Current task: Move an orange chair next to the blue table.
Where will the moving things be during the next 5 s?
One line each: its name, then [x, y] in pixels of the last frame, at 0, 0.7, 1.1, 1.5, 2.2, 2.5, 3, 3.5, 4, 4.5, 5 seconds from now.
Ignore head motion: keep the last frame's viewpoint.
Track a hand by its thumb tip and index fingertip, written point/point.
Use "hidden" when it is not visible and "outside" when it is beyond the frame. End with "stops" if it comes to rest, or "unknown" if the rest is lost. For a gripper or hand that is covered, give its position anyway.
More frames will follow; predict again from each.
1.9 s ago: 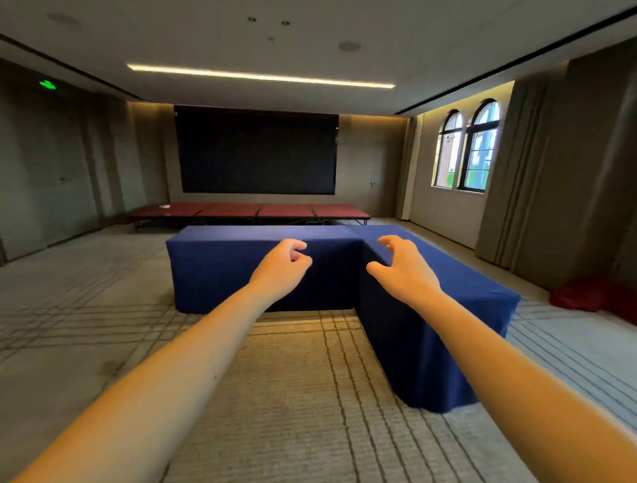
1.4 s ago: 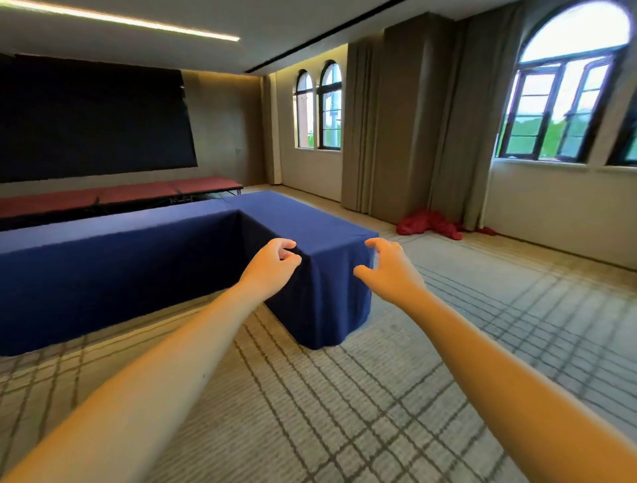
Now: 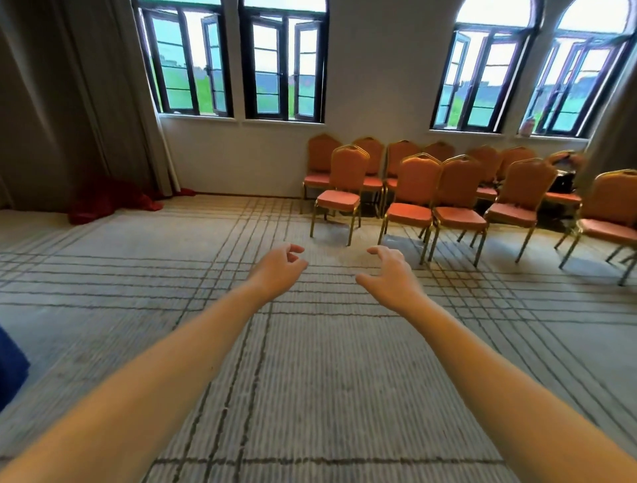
left hand: [306, 257]/[301, 247] [339, 181]/[337, 178] [347, 161]/[345, 160] [345, 158]/[344, 158] [347, 154]/[347, 155] [348, 155]/[347, 156] [344, 160]/[342, 162] [334, 165]/[332, 166] [336, 177]/[334, 179] [335, 192]/[333, 194] [331, 198]/[328, 203]
right hand: [354, 275]/[368, 248] [361, 186]/[369, 178] [363, 165]/[370, 159] [357, 160]/[362, 156] [359, 156]/[363, 153] [361, 155]/[364, 153] [353, 159]/[354, 159] [345, 163]/[344, 164] [342, 170]/[340, 173] [341, 183]/[339, 184] [337, 190]/[338, 191]

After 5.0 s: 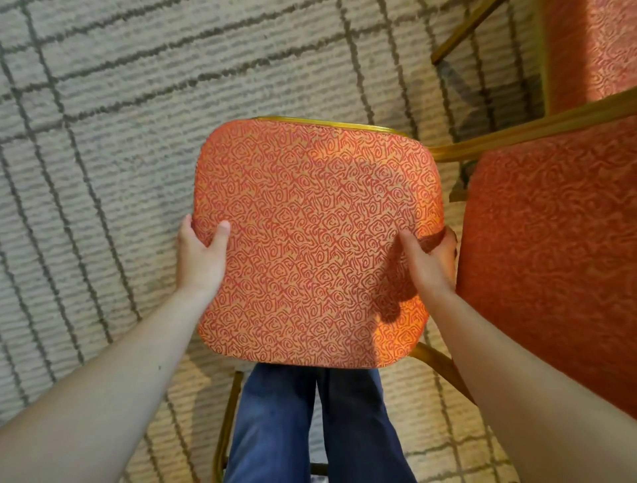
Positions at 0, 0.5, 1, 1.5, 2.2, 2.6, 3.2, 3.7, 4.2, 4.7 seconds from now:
orange chair with gold frame: [343, 244] [339, 239] [339, 234] [337, 253] [354, 359] [277, 297] hidden hidden hidden hidden
left hand: [223, 222]/[195, 215] [219, 216]/[214, 220] [217, 214]/[210, 221] [169, 225]/[180, 250] unknown
right hand: [403, 229]/[440, 224] [401, 227]/[426, 225] [400, 228]/[410, 230] [414, 230]/[422, 240] outside/[619, 218] unknown

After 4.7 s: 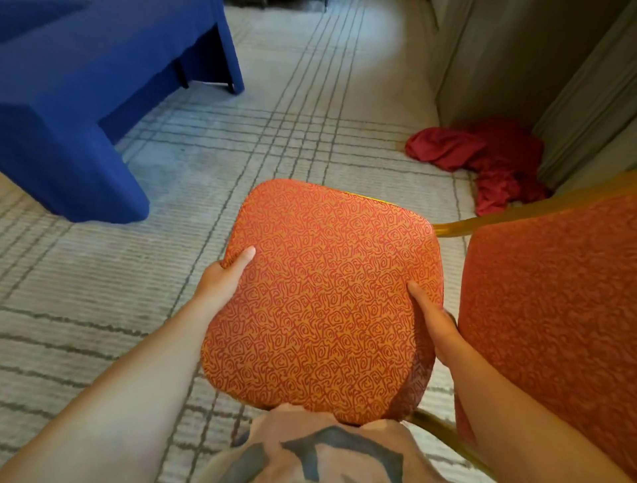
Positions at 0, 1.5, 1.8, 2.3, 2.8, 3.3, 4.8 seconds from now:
orange chair with gold frame: [348, 301] [325, 70] [326, 43] [332, 17] [312, 4] outside outside
left hand: [251, 246]/[249, 262] [279, 44]/[275, 63] [283, 19]/[279, 39] outside/[293, 14] outside/[277, 0] outside outside
right hand: [406, 285]/[406, 291] [352, 59]/[355, 74] [350, 30]/[353, 43] [352, 8]/[356, 25] outside/[333, 12] outside outside

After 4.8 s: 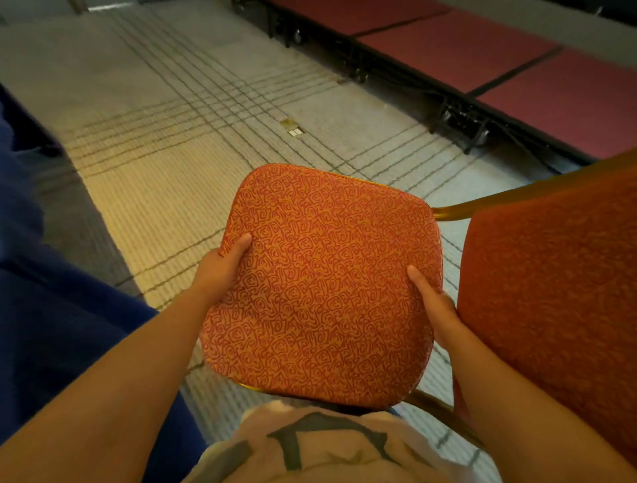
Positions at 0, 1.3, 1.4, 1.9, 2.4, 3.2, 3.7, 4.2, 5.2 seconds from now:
orange chair with gold frame: [348, 286] [165, 84] [154, 70] [111, 42] [56, 8] [58, 34] [81, 80] [90, 89] [97, 82]
left hand: [250, 235]/[249, 257] [81, 62]/[89, 86] [71, 49]/[80, 74] [35, 22]/[50, 46] outside [0, 30]/[9, 45] [33, 81]/[39, 99] [44, 96]/[47, 109] [29, 10]/[32, 14]
right hand: [407, 268]/[414, 280] [189, 63]/[202, 80] [177, 50]/[190, 67] [135, 33]/[146, 49] outside/[91, 14] [78, 29]/[89, 39] [97, 72]/[108, 81] [105, 80]/[121, 88] [61, 25]/[65, 29]

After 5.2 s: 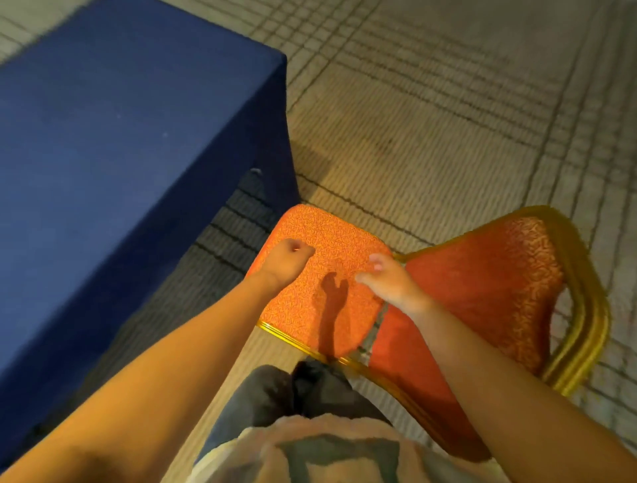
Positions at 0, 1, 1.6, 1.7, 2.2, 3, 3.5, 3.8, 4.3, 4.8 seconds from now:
orange chair with gold frame: [343, 297] [343, 297] [343, 297] [343, 297] [344, 282] [342, 278] [321, 268] [281, 250] [231, 218] [241, 219]
left hand: [314, 246]/[310, 255] [382, 308]/[379, 308] [399, 334]/[391, 340] [396, 343]/[390, 350] [406, 353]/[396, 367] [397, 347]/[398, 375] [361, 335]/[365, 361] [296, 305]/[303, 334] [192, 238]/[196, 269] [168, 227]/[168, 254]
right hand: [352, 275]/[366, 258] [438, 305]/[425, 268] [450, 273]/[428, 248] [446, 275]/[428, 253] [433, 274]/[429, 257] [431, 255]/[441, 246] [407, 237]/[427, 230] [348, 215]/[370, 215] [254, 163]/[280, 166] [238, 157]/[256, 160]

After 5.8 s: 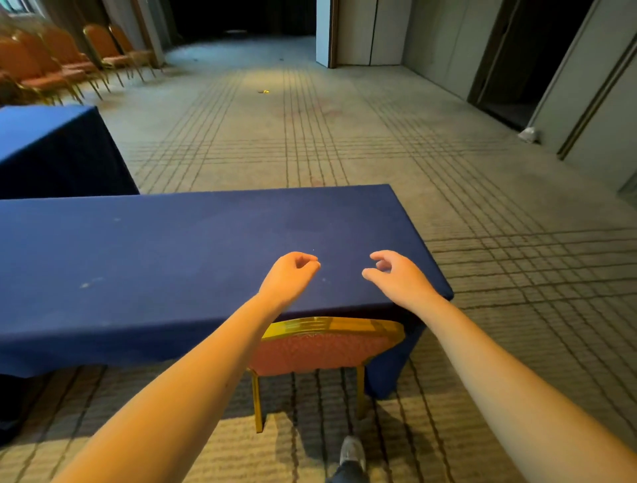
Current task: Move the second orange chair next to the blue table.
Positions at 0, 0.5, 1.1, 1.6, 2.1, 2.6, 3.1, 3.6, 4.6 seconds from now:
left hand: [314, 265]/[318, 264] [441, 167]/[433, 160] [587, 87]/[570, 81] [539, 52]/[531, 49] [454, 51]/[446, 47] [376, 37]/[367, 35] [311, 28]/[304, 27] [272, 21]/[266, 20] [205, 20]/[200, 19]
right hand: [363, 267]/[369, 253] [495, 175]/[497, 154] outside [579, 65]/[584, 45] [476, 60]/[477, 47] [388, 45]/[384, 36] [325, 33]/[322, 24] [285, 25]/[282, 17] [215, 22]/[212, 15]

